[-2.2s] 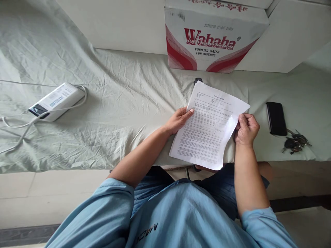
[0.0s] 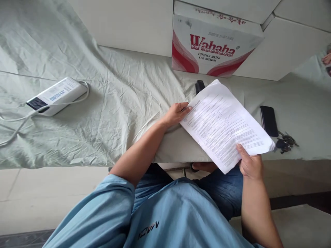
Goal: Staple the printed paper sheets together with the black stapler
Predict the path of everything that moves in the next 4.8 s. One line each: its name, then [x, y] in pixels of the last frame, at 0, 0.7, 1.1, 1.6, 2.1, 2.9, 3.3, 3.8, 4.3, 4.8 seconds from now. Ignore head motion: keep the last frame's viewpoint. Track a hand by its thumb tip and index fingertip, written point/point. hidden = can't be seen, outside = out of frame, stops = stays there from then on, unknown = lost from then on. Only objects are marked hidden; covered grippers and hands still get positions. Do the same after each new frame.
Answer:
stack of printed paper sheets: [223, 125] [240, 131] [239, 123] [236, 125] [229, 132] [230, 129] [229, 129] [222, 132] [213, 130] [213, 130]
left hand: [198, 110]/[183, 114] [197, 117]/[190, 118] [193, 113]/[183, 116] [192, 108]/[192, 112] [193, 104]/[197, 101] [194, 105]/[203, 96] [194, 105]/[203, 94] [209, 106]/[205, 116] [209, 113]/[203, 111] [200, 103]/[205, 103]
right hand: [235, 144]/[241, 135] [248, 147]/[257, 137] [246, 147]/[255, 136] [241, 151]/[246, 139] [230, 153]/[232, 147] [225, 148]/[228, 147] [225, 152]/[226, 149] [212, 157]/[213, 151] [244, 129]/[244, 124] [239, 125]/[240, 127]

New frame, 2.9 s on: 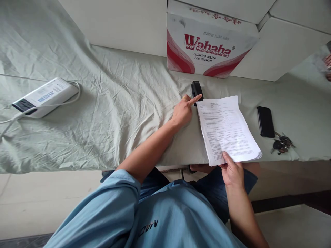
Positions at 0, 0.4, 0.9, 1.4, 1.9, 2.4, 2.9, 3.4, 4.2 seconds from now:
stack of printed paper sheets: [226, 130] [226, 131] [219, 133] [209, 131] [209, 131] [210, 132] [209, 135] stops
left hand: [190, 106]/[199, 96] [190, 106]/[200, 94] [204, 107]/[201, 117] [204, 114]/[199, 111] [196, 104]/[201, 103] [197, 115]/[202, 110] [196, 105]/[200, 105] [198, 112]/[202, 111] [197, 104]/[200, 111]
right hand: [222, 150]/[224, 149] [221, 153]/[223, 150] [208, 159]/[210, 152] [240, 131]/[240, 125] [236, 126]/[236, 128] [236, 127]/[236, 128] [237, 126]/[235, 132] [236, 126]/[235, 131] [241, 125]/[240, 128]

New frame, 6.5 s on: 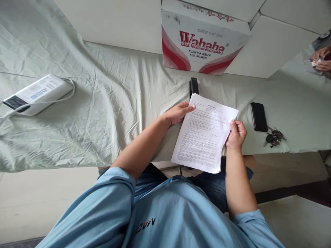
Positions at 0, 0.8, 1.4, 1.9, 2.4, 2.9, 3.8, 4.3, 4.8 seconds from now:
stack of printed paper sheets: [203, 132] [203, 133] [206, 134] [209, 125] [223, 103] [231, 129] [228, 124] [223, 125] [221, 123]
left hand: [196, 106]/[199, 111] [197, 108]/[199, 112] [201, 112]/[201, 117] [194, 99]/[196, 107] [188, 94]/[191, 94] [193, 116]/[194, 111] [193, 107]/[193, 109] [185, 106]/[190, 96] [183, 105]/[196, 90]
right hand: [232, 120]/[231, 124] [232, 119]/[230, 124] [234, 120]/[232, 123] [243, 124]/[233, 119] [231, 134]/[240, 125] [237, 136]/[243, 132] [230, 149]/[235, 138] [224, 145]/[228, 138] [220, 143]/[225, 137]

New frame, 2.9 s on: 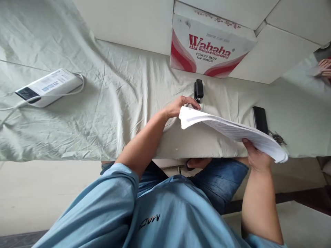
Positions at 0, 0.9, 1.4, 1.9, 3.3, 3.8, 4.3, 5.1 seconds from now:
stack of printed paper sheets: [233, 130] [230, 126] [225, 127] [223, 125] [216, 119] [200, 120] [205, 118] [208, 122]
left hand: [197, 116]/[198, 112] [197, 108]/[196, 110] [189, 106]/[194, 97] [187, 106]/[200, 92] [206, 110]/[203, 112] [196, 101]/[195, 103] [197, 100]/[195, 102] [191, 95]/[198, 103]
right hand: [238, 138]/[244, 134] [231, 150]/[236, 140] [225, 146]/[229, 140] [222, 144]/[226, 138] unknown

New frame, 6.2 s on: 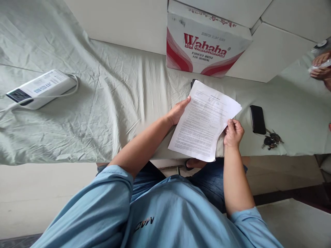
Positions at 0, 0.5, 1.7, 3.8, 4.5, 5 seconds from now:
stack of printed paper sheets: [203, 121] [208, 119] [204, 121] [214, 126] [225, 113] [241, 136]
left hand: [190, 93]/[198, 104] [189, 93]/[198, 102] [197, 98]/[201, 105] [189, 110]/[190, 106] [195, 104]/[190, 111] [198, 116]/[197, 115]
right hand: [229, 119]/[228, 124] [236, 118]/[235, 123] [231, 119]/[230, 123] [230, 139]/[229, 134] [231, 136]/[234, 129] [235, 147]/[243, 137]

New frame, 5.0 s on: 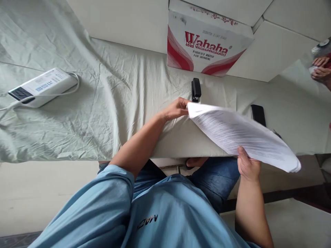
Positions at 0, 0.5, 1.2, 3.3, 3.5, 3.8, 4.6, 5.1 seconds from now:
stack of printed paper sheets: [242, 135] [238, 129] [225, 126] hidden [206, 126] [204, 127] [210, 126] [207, 127]
right hand: [235, 146]/[243, 136] [235, 140]/[242, 131] [226, 148]/[227, 140] unknown

